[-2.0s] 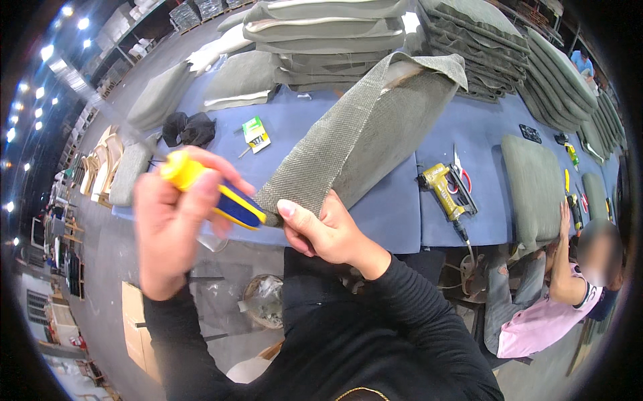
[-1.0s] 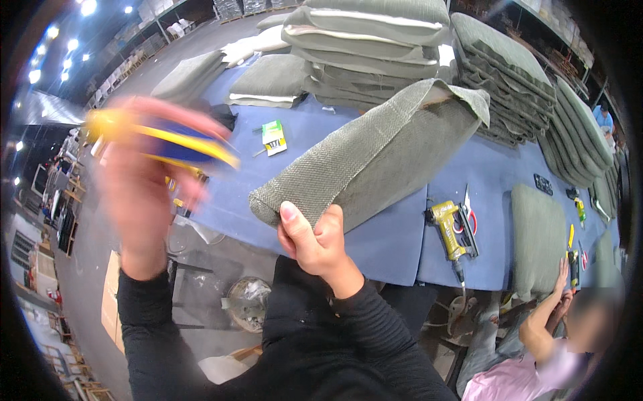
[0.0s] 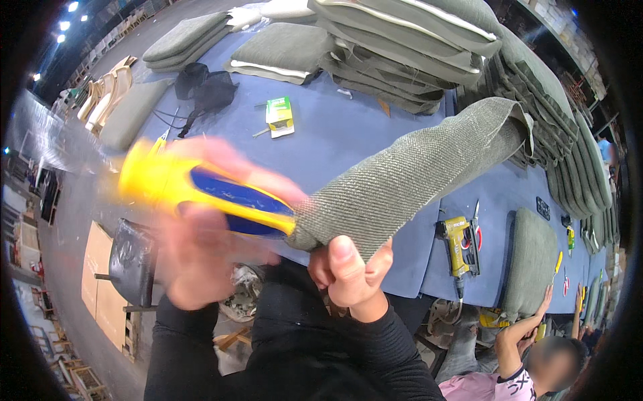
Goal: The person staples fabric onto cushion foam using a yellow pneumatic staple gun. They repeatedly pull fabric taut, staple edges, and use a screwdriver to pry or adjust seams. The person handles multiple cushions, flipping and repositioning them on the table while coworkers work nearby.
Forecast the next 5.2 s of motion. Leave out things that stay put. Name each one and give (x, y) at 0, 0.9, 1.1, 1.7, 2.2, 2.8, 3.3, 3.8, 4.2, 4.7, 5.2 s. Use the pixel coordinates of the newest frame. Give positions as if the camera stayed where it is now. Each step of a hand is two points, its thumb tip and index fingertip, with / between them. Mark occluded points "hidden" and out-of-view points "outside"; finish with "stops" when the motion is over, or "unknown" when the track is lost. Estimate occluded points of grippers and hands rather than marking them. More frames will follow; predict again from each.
gray-green fabric cushion: (412, 175) (408, 155) (421, 168) (424, 197) (460, 229) (416, 214) (378, 204) (378, 184) (358, 162) (360, 131) (378, 130)
yellow and blue screwdriver: (161, 178) hidden hidden hidden (308, 145) stops
left hand: (67, 191)/(110, 133) (266, 116)/(280, 138) (297, 166)/(299, 181) (334, 192)/(327, 151) (385, 264)/(366, 201) (358, 282)/(296, 222) (364, 275)/(301, 224) (294, 226)/(285, 207) (274, 198)/(270, 190) (317, 212)/(273, 167) (293, 153)/(326, 134)
right hand: (328, 236)/(318, 232) (281, 157)/(280, 212) (292, 193)/(282, 239) (480, 257)/(481, 247) (380, 286)/(366, 278) (355, 281)/(400, 250) (314, 263)/(344, 198) (330, 226)/(320, 201) (301, 203)/(300, 178) (306, 205)/(306, 180) (324, 191)/(320, 199)

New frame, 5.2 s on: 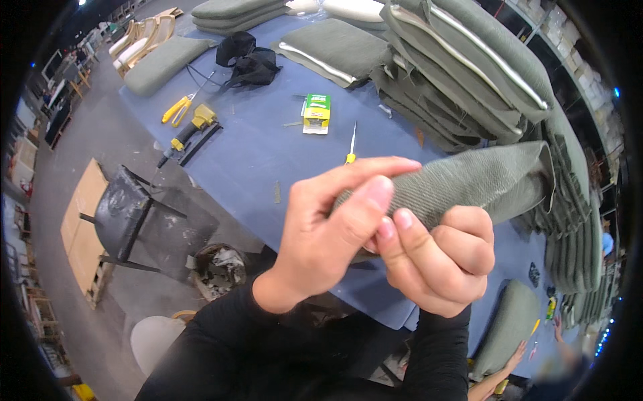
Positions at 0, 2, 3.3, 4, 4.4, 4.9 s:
gray-green fabric cushion: (457, 185) (462, 236) (484, 257) (485, 250) (478, 242) (479, 246)
yellow and blue screwdriver: (352, 153) (361, 147) (396, 269) (425, 150) hidden (327, 136)
left hand: (374, 179)/(396, 164) (347, 163)/(340, 157) (375, 205)/(329, 218) (391, 165)/(345, 139) outside/(222, 5) (327, 167)/(315, 162)
right hand: (384, 225)/(383, 234) (353, 275)/(344, 302) (369, 280)/(347, 315) (358, 276)/(346, 302) (349, 272)/(342, 298) (362, 279)/(347, 307)

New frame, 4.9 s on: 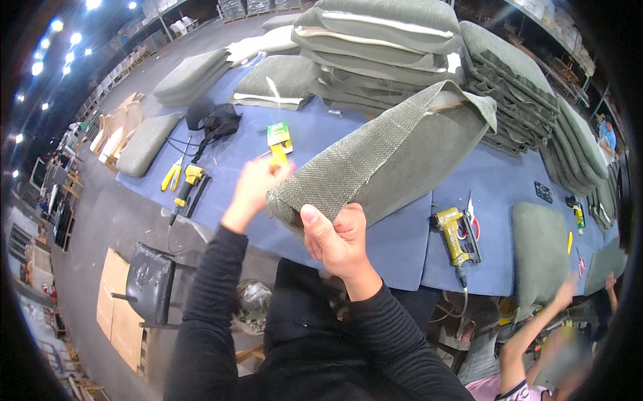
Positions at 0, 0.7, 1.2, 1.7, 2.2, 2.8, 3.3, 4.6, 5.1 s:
gray-green fabric cushion: (392, 158) (382, 149) (360, 147) (369, 165) (393, 179) (401, 186) (392, 193) (372, 152) (364, 152)
yellow and blue screwdriver: (278, 146) hidden hidden hidden hidden hidden (325, 182) hidden hidden
yellow pneumatic staple gun: (455, 236) (455, 236) (460, 232) (454, 228) (338, 292) (353, 298) (371, 311) (473, 238) (472, 249)
left hand: (290, 169)/(283, 171) (315, 171)/(313, 162) (251, 148)/(247, 138) (302, 181)/(301, 159) (324, 210)/(312, 183) (333, 220)/(324, 190) (333, 244)/(328, 207) (255, 184)/(245, 160) (237, 199)/(240, 175)
right hand: (302, 210)/(313, 246) (316, 190)/(319, 229) (437, 222)/(442, 215) (447, 227)/(449, 222) (311, 309)/(320, 280) (314, 315)/(336, 284) (329, 327)/(339, 296) (467, 257)/(482, 233) (440, 259)/(464, 242)

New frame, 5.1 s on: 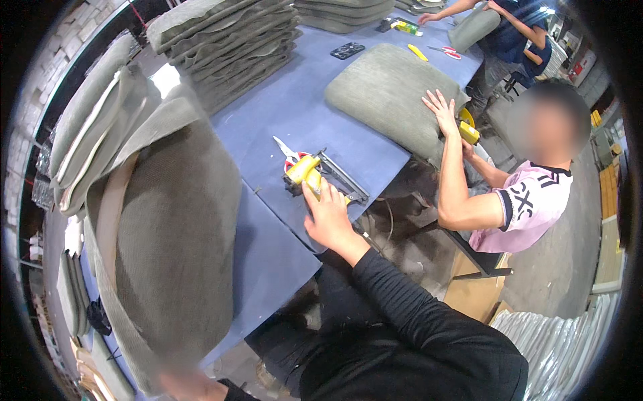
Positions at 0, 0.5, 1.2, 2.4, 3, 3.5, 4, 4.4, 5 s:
gray-green fabric cushion: (166, 236) (231, 262) (210, 257) (225, 249) (237, 240) (229, 248) (224, 252) stops
yellow and blue screwdriver: hidden hidden hidden (243, 303) (238, 302) (262, 297) (264, 298) (265, 303) (257, 301)
left hand: (152, 370)/(141, 349) (201, 351)/(170, 305) (168, 307)/(152, 293) (249, 324)/(234, 309) (236, 331)/(229, 304) (270, 313)/(255, 301) (271, 311)/(259, 300) (277, 317)/(259, 306) (268, 321)/(251, 307)
right hand: (309, 217)/(307, 182) (332, 169)/(298, 167) (288, 214)/(277, 197) (272, 209)/(274, 186) (275, 204)/(276, 190) (279, 194)/(276, 184) (270, 229)/(273, 185) (267, 231)/(267, 188) (264, 234)/(265, 194)

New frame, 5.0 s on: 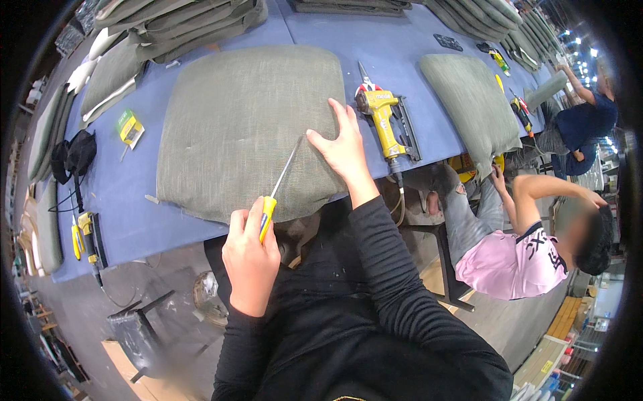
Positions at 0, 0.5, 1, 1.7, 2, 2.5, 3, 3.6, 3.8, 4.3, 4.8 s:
gray-green fabric cushion: (253, 130) (263, 125) (266, 126) (261, 134) (267, 141) (261, 141) (266, 139) (267, 138) (265, 140) stops
yellow and blue screwdriver: (273, 196) (253, 188) (190, 182) (127, 176) (187, 195) (220, 203) (223, 207) (223, 211) (234, 219) (241, 218) (242, 216)
left hand: (269, 227)/(261, 201) (240, 207)/(258, 192) (157, 236)/(164, 239) (147, 183)/(149, 186) (197, 223)/(182, 196) (212, 229)/(214, 204) (217, 236)/(218, 209) (218, 243)/(220, 213) (235, 242)/(229, 220) (244, 238)/(236, 216) (244, 237)/(241, 220)
right hand: (310, 136)/(334, 100) (299, 133)/(326, 98) (309, 127)/(332, 100) (323, 123)/(346, 100) (326, 123)/(343, 93) (318, 125)/(331, 101) (318, 126)/(330, 102) (319, 128)/(326, 105) (317, 129)/(324, 105) (293, 130)/(300, 102) (269, 147)/(278, 108)

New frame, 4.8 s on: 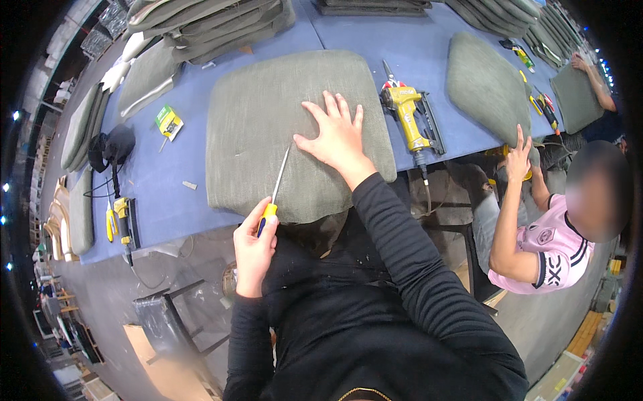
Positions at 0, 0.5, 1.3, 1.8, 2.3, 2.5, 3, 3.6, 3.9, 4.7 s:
yellow and blue screwdriver: (273, 200) (278, 204) (214, 272) (206, 210) (207, 202) (207, 203) (211, 207) (234, 216) (230, 217) (237, 215)
left hand: (274, 219)/(272, 204) (263, 218)/(282, 218) (240, 264)/(227, 255) (204, 234)/(200, 206) (196, 231)/(202, 200) (196, 233)/(202, 201) (200, 237)/(206, 207) (237, 235)/(231, 222) (234, 234)/(222, 217) (228, 230)/(240, 219)
right hand: (300, 139)/(308, 103) (304, 140)/(313, 107) (288, 99)/(289, 85) (291, 97)/(290, 86) (290, 98)/(290, 88) (290, 97)/(290, 87) (293, 98)/(292, 88) (295, 95)/(294, 87) stops

